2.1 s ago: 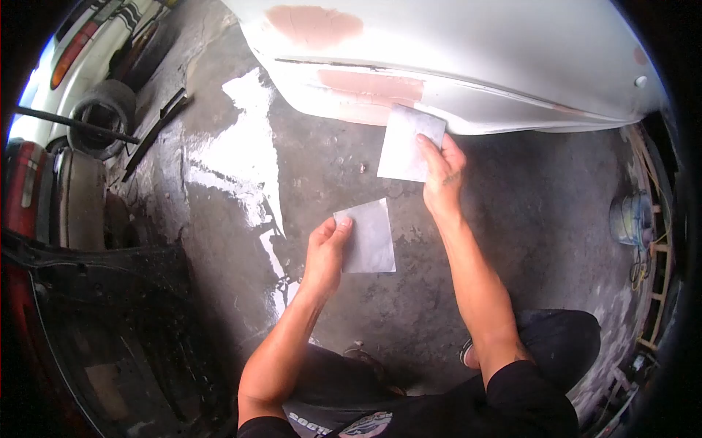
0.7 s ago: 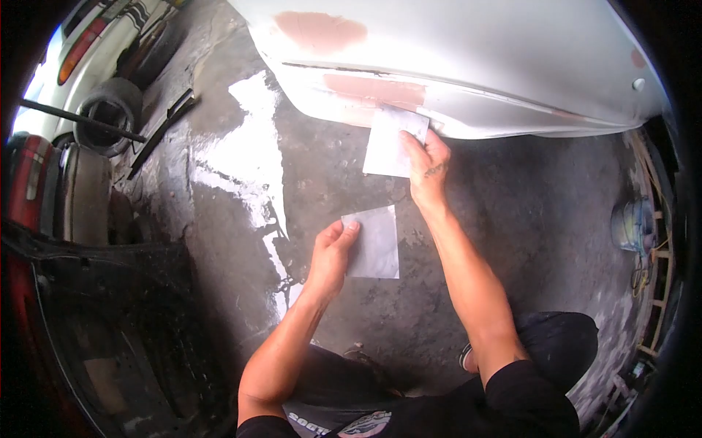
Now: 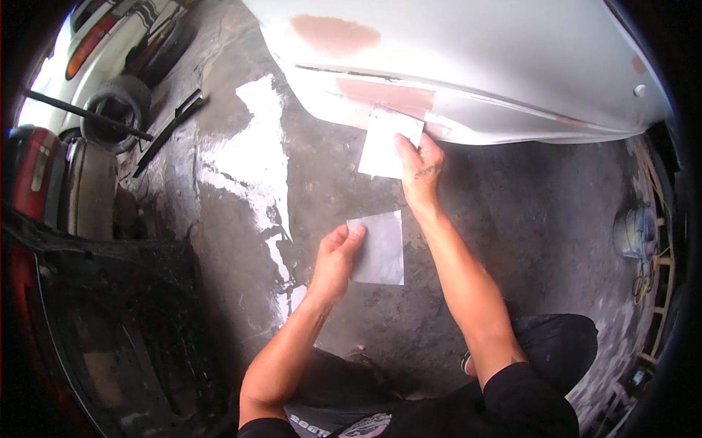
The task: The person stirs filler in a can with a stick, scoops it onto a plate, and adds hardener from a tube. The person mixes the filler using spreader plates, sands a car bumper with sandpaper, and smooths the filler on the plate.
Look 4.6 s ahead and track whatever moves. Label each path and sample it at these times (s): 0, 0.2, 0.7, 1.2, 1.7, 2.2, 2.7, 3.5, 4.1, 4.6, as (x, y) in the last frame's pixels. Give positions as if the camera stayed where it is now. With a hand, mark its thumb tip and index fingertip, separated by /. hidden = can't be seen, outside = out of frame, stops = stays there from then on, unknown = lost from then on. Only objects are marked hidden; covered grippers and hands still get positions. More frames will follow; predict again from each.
square metal spreader plate: (376, 249) (375, 246) (337, 219) (381, 306) hidden hidden hidden hidden (665, 305) (665, 304)
square metal spreader plate: (389, 145) (384, 144) (367, 189) (422, 298) hidden hidden hidden hidden hidden hidden
left hand: (361, 224)/(372, 225) (359, 225)/(369, 225) (311, 211)/(320, 207) (368, 302)/(367, 293) unknown
right hand: (398, 136)/(397, 130) (397, 133)/(394, 132) (381, 193)/(379, 183) (430, 311)/(436, 311) unknown

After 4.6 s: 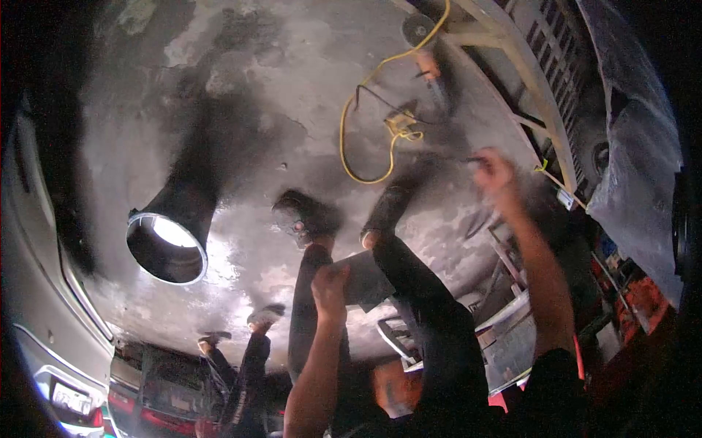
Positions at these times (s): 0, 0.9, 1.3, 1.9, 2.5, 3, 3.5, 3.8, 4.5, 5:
square metal spreader plate: (364, 280) (355, 267) (358, 271) (310, 352) hidden hidden hidden hidden hidden hidden
black grinder power cord: (474, 162) (493, 90) stops
yellow extension cord with socket box: (400, 123) (395, 125) (414, 83) (210, 183) hidden hidden outside hidden hidden hidden
left hand: (344, 265)/(343, 267) (337, 251)/(336, 255) (336, 248)/(334, 245) (283, 335)/(285, 335) unknown
right hand: (476, 169)/(475, 152) (384, 133)/(398, 104) (412, 70)/(432, 53) (155, 241)/(148, 164) unknown

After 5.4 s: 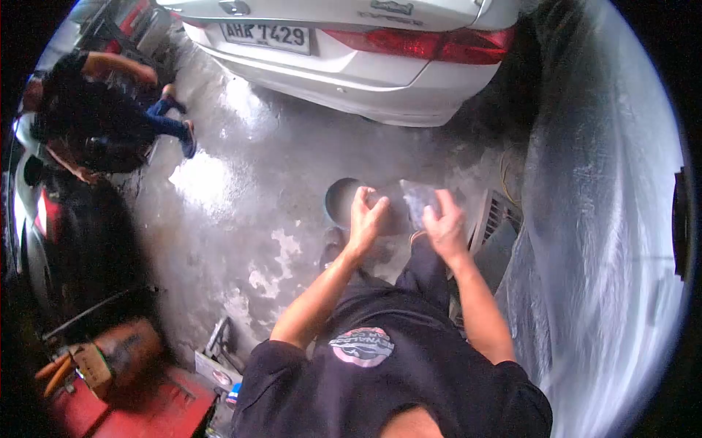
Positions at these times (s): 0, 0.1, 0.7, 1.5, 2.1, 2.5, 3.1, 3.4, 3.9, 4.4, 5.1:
square metal spreader plate: (378, 216) (358, 211) (327, 265) (292, 362) (237, 353) (213, 344) (194, 345) (181, 343) (216, 351) (207, 368) (223, 365)
square metal spreader plate: (420, 204) (375, 212) (388, 276) (308, 380) (259, 339) (217, 365) (195, 349) (183, 359) (228, 340) (218, 378) (237, 385)
left hand: (386, 197)/(379, 192) (364, 207)/(360, 200) (319, 253)/(324, 244) (298, 368)/(303, 347) (231, 353)/(241, 337) (212, 350)/(226, 335) (184, 345)/(190, 326) (171, 347)/(182, 326) (210, 353)/(210, 330) (200, 372)/(197, 351) (217, 376)/(224, 343)
right hand: (429, 205)/(430, 190) (382, 218)/(383, 200) (409, 288)/(391, 276) (304, 382)/(307, 368) (261, 344)/(266, 326) (215, 364)/(217, 351) (193, 352)/(192, 337) (179, 361)/(175, 345) (225, 346)/(226, 326) (212, 379)/(203, 361) (235, 384)/(224, 371)

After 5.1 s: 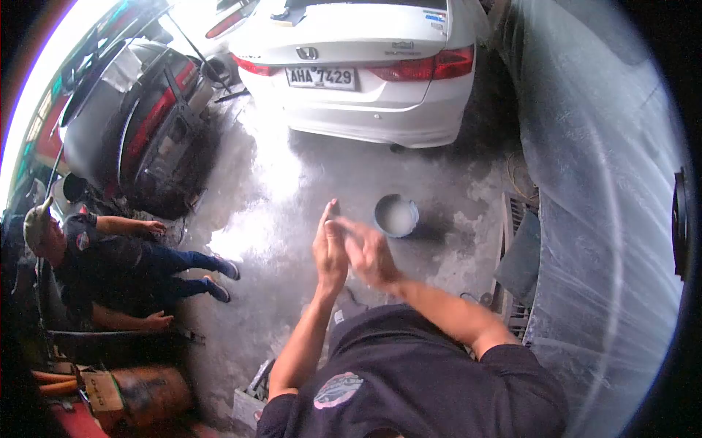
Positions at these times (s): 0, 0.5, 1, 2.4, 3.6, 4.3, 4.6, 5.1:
square metal spreader plate: (333, 221) (350, 217) (322, 230) (233, 271) (243, 270) (246, 288) (260, 293) (231, 281)
square metal spreader plate: (349, 234) (361, 200) (344, 234) (208, 304) (278, 251) (264, 241) (272, 252) (236, 276)
left hand: (331, 218)/(336, 204) (347, 219)/(347, 199) (316, 225)/(318, 211) (231, 268)/(237, 267) (234, 259)/(243, 259) (227, 274)/(239, 278) (246, 280)/(259, 277) (214, 277)/(225, 270)
right hand: (348, 231)/(340, 211) (361, 206)/(355, 187) (346, 230)/(340, 219) (215, 306)/(199, 299) (271, 246)/(273, 236) (270, 245)/(261, 235) (260, 244)/(278, 228) (240, 279)/(239, 269)

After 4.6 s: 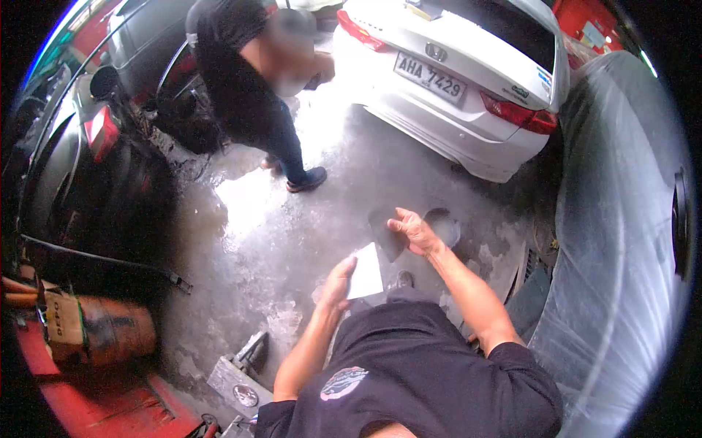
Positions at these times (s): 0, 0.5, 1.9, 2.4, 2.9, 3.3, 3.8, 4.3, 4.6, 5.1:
square metal spreader plate: (362, 272) (337, 250) (332, 264) (346, 249) (396, 245) (439, 240) (428, 205) (413, 155) (397, 142) (394, 128)
square metal spreader plate: (387, 231) (366, 248) (329, 273) (350, 284) (414, 210) (467, 202) (469, 210) (422, 171) (406, 145) (396, 133)
left hand: (351, 253)/(363, 253) (318, 239)/(328, 234) (339, 243)/(351, 241) (358, 247)/(365, 245) (406, 226)/(408, 231) (439, 215)/(440, 229) (427, 193)/(429, 199) (394, 152)/(391, 154) (378, 137)/(373, 130) (392, 130)/(391, 129)
right hand: (389, 220)/(392, 208) (374, 253)/(372, 241) (340, 288)/(322, 277) (358, 285)/(342, 272) (421, 217)/(412, 206) (471, 193)/(467, 192) (473, 202)/(466, 191) (423, 160)/(433, 169) (407, 138)/(418, 145) (398, 129)/(402, 132)

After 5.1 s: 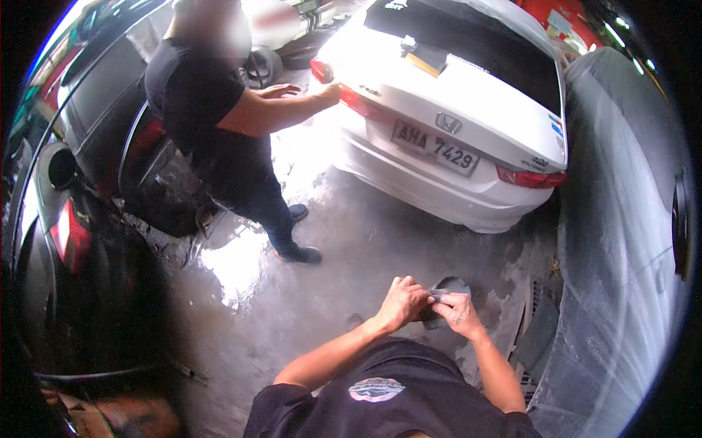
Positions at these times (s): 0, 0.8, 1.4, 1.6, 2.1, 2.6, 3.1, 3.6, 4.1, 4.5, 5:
square metal spreader plate: (431, 298) (490, 332) (486, 348) (488, 336) (489, 350) (494, 343) (494, 346) (497, 343) (499, 325) (495, 311) (420, 329)
square metal spreader plate: (435, 307) (494, 344) (490, 357) (491, 346) (493, 359) (497, 353) (497, 356) (500, 353) (499, 338) (496, 326) (478, 319)
left hand: (429, 300)/(427, 295) (421, 317)/(422, 311) (466, 349)/(460, 346) (562, 402)/(565, 393) (610, 394)/(601, 396) (612, 404)/(621, 372) (595, 426)/(616, 387) outside/(623, 403) (518, 336)/(510, 335) (489, 313)/(482, 309) (415, 322)/(409, 314)
right hand: (438, 304)/(441, 302) (497, 332)/(499, 331) (492, 346)/(494, 345) (494, 334)/(494, 331) (494, 346)/(498, 346) (499, 342)/(502, 343) (499, 343)/(502, 343) (500, 341)/(503, 343) (508, 326)/(506, 327) (511, 313)/(510, 319) (485, 321)/(490, 305)

